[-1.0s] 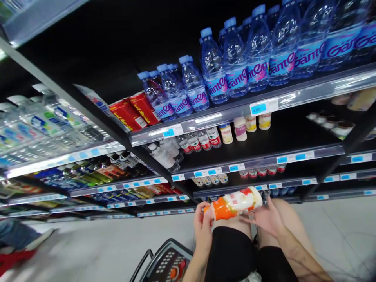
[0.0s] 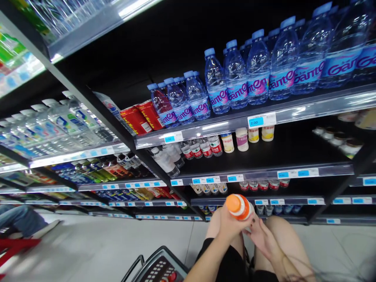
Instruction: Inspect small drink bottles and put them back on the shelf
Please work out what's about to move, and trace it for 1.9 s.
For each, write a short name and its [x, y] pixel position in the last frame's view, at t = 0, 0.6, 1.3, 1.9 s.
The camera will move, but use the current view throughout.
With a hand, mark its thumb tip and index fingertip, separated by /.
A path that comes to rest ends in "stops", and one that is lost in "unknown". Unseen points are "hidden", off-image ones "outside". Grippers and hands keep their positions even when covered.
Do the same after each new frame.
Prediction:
orange-capped drink bottle with white label: [241, 209] [238, 152] [259, 139] [257, 139]
left hand: [252, 215]/[241, 200] [246, 157]/[236, 150] [263, 152]/[255, 145] [262, 150]/[261, 147]
right hand: [258, 218]/[248, 209] [250, 210]/[240, 206] [247, 208]/[239, 206] [244, 210]/[238, 207]

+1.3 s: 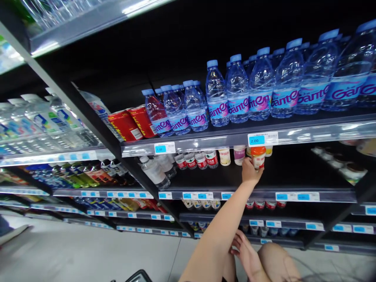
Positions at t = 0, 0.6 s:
left hand: [261, 169]/[253, 161] [261, 167]/[260, 163]

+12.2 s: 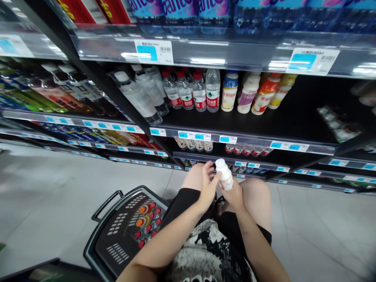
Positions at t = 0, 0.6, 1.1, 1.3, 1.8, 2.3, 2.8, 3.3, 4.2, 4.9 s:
white drink bottle with white cap: [224, 174] [228, 151] [236, 107] [241, 107] [248, 100] stops
right hand: [220, 186]/[226, 180] [216, 182]/[230, 167] [214, 185]/[222, 168] [213, 184]/[218, 169] [212, 184]/[211, 174] [213, 184]/[211, 175] [211, 182]/[209, 176] stops

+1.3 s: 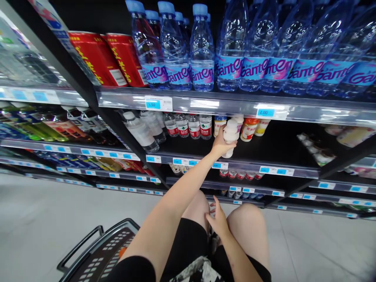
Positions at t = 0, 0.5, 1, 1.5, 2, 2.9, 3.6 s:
white drink bottle with white cap: [230, 137] [236, 131] stops
left hand: [235, 143]/[227, 125] [239, 148]/[229, 133] [234, 148]/[229, 138] [234, 145]/[229, 138] [235, 145]/[229, 140] [237, 146]/[230, 141] [236, 150]/[231, 143]
right hand: [207, 214]/[212, 197] [206, 214]/[205, 203] [207, 214]/[205, 204] [206, 212]/[204, 204] stops

